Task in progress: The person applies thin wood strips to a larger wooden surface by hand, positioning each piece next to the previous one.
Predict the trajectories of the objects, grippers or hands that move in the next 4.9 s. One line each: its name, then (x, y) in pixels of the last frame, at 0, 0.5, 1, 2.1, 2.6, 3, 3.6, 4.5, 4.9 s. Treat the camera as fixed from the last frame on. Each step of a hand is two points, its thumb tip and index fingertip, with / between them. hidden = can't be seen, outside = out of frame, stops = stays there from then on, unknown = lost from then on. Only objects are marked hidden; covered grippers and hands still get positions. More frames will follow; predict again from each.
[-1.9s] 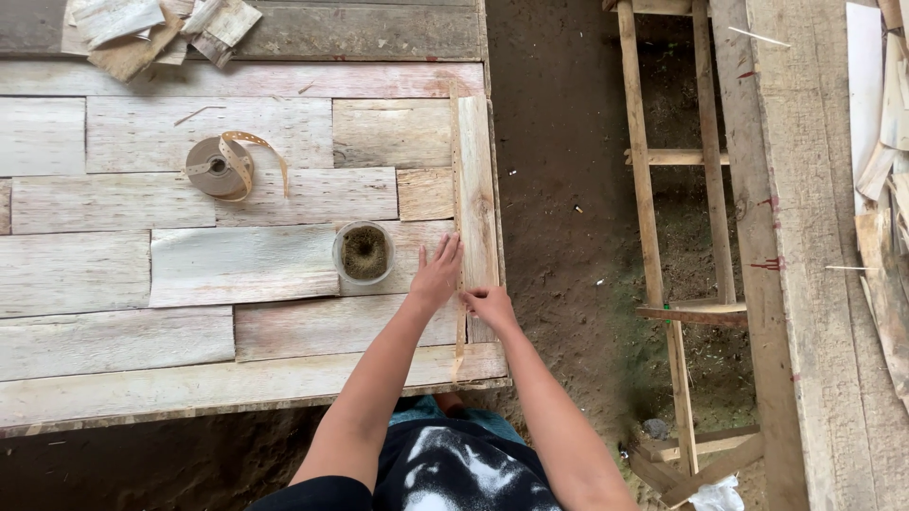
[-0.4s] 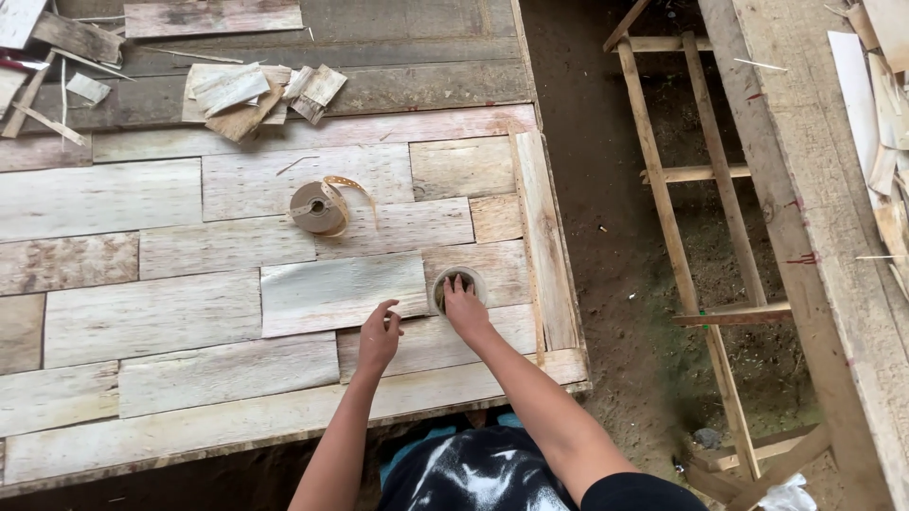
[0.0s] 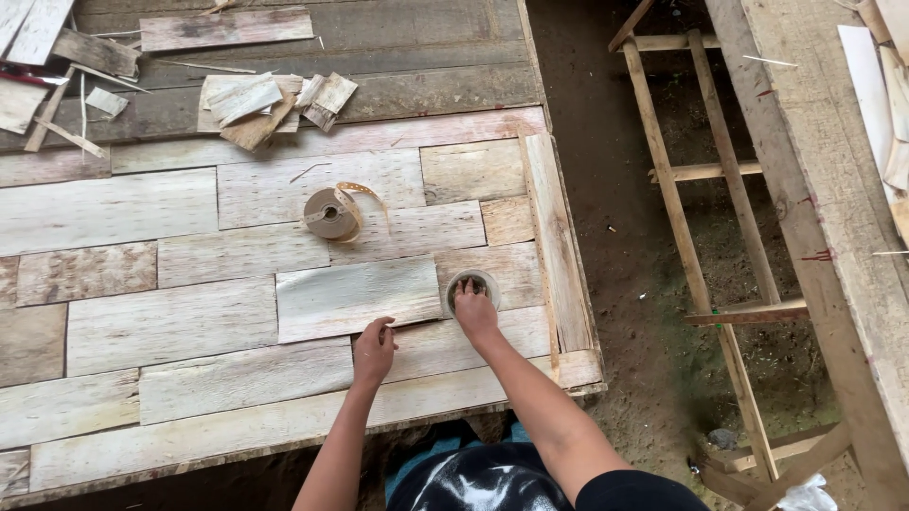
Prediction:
left hand: (387, 332)/(393, 321) (436, 315)/(444, 308) (459, 324)/(469, 317) (494, 321)/(505, 314) (500, 329)/(511, 323) (500, 337)/(511, 331) (507, 341)/(518, 335) (539, 307)/(549, 279) (540, 310)/(547, 279)
right hand: (466, 300)/(460, 285) (504, 280)/(501, 278) (540, 281)/(550, 282) (548, 289)/(549, 292) (550, 301)/(551, 303) (554, 312)/(554, 314) (556, 328)/(556, 326) (553, 335)/(552, 333) (555, 336)/(554, 335)

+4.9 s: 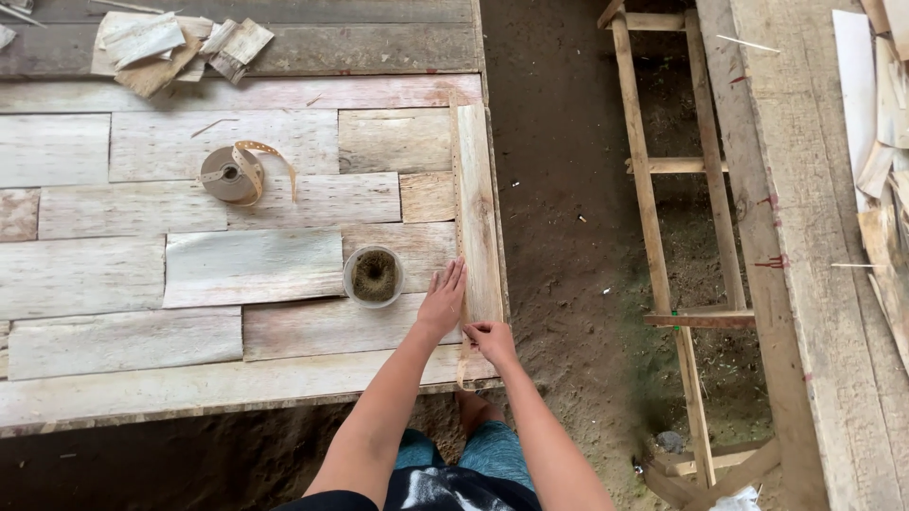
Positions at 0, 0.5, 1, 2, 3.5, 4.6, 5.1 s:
left hand: (454, 299)/(466, 268) (453, 290)/(466, 258) (456, 289)/(466, 265) (462, 319)/(469, 293) (455, 341)/(470, 319) (450, 359)/(470, 343) (449, 368)/(468, 355)
right hand: (463, 328)/(465, 327) (463, 330)/(463, 328) (467, 331)/(467, 329) (464, 332)/(466, 328) (469, 348)/(472, 343) (467, 368)/(473, 357) (469, 366)/(470, 361)

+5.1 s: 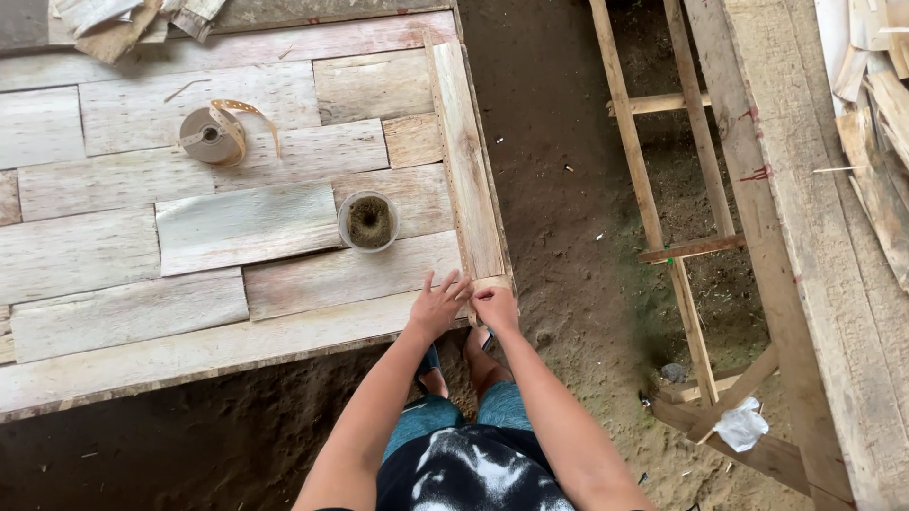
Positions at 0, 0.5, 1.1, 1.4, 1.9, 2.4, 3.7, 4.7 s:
short piece of brown perforated tape: hidden hidden hidden hidden (470, 335) (500, 273) (373, 213) (326, 207)
left hand: (452, 307)/(469, 293) (457, 313)/(474, 298) (452, 315)/(471, 300) (450, 317)/(471, 300) (450, 316)/(465, 307) (453, 315)/(469, 309) (366, 210)/(351, 193) (334, 218)/(334, 171)
right hand: (471, 301)/(471, 298) (471, 303)/(471, 303) (470, 304)/(471, 307) (470, 306)/(470, 310) (466, 309)/(466, 310) (497, 268)/(508, 256) (375, 201)/(374, 200) (325, 212)/(327, 209)

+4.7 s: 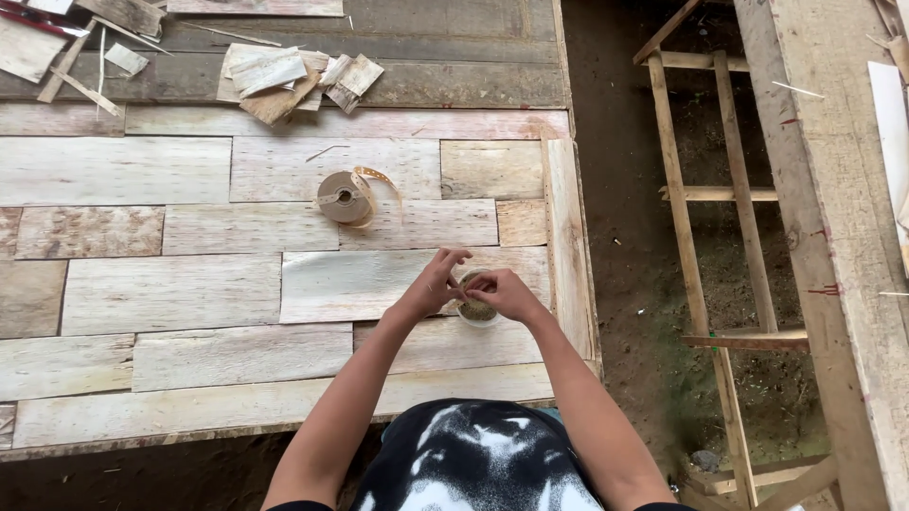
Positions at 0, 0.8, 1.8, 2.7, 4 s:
short piece of brown perforated tape: (462, 288) (478, 303) (533, 261) (543, 190) (571, 170)
left hand: (462, 297)/(472, 256) (493, 336)/(490, 294) (505, 324)/(491, 274) (542, 196)/(536, 193) (565, 193)/(558, 184)
right hand: (466, 295)/(464, 291) (494, 304)/(490, 309) (546, 258)/(543, 259) (565, 211)/(561, 211) (579, 165)/(579, 162)

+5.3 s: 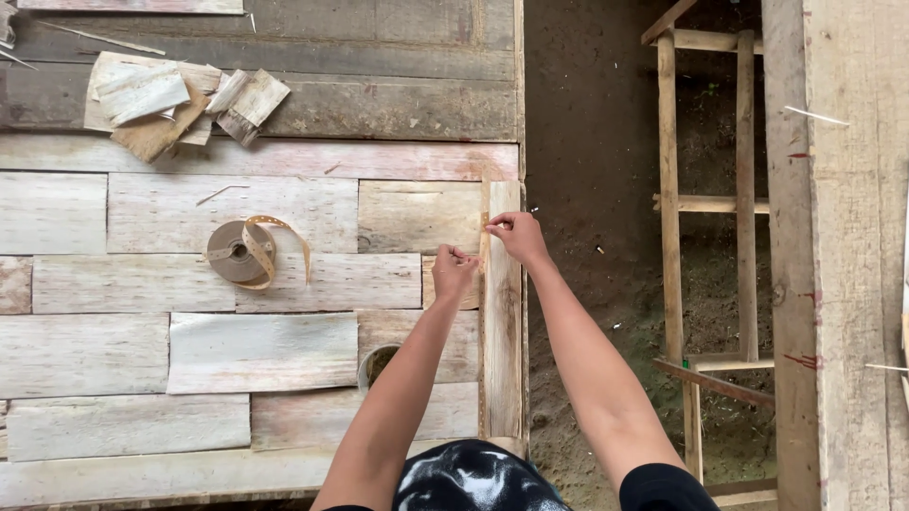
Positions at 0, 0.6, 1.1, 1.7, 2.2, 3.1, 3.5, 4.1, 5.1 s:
left hand: (476, 262)/(462, 257) (478, 257)/(460, 254) (479, 259)/(461, 253) (478, 258)/(461, 252) (471, 250)/(457, 252) (463, 244)/(484, 216) (461, 242)/(483, 217) (464, 246)/(481, 218) (369, 358)/(371, 339)
right hand: (487, 231)/(486, 226) (481, 223)/(482, 218) (482, 223)/(483, 218) (481, 225)/(485, 219) (480, 221)/(480, 221) (488, 282)/(475, 245) (488, 288)/(476, 252) (485, 285)/(479, 249) (486, 358)/(489, 333)

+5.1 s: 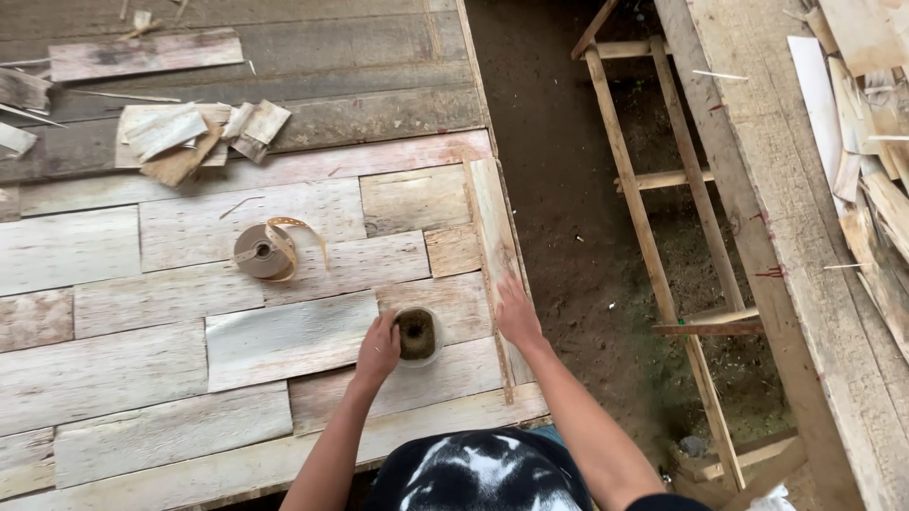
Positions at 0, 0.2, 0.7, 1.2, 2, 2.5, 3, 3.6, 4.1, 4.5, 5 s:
roll of brown perforated paper tape: (264, 251) (264, 251) (264, 251) (264, 251) (265, 250) (255, 248) (270, 242) (336, 292) (331, 318) stops
left hand: (396, 324)/(394, 310) (392, 334)/(393, 317) (404, 347)/(398, 349) (407, 319)/(422, 295) (285, 257)/(284, 251) (234, 225)/(236, 224) (288, 269)/(278, 240) (364, 317)/(361, 291) (380, 346)/(389, 337) (385, 364)/(395, 351) (402, 344)/(385, 317)
right hand: (500, 305)/(498, 285) (501, 347)/(503, 323) (493, 346)/(492, 372) (402, 327)/(378, 317) (453, 325)/(449, 316) (416, 309)/(412, 301) (448, 323)/(445, 314) (448, 343)/(440, 342) (397, 299)/(368, 295) (435, 293)/(418, 298) (366, 344)/(378, 334)

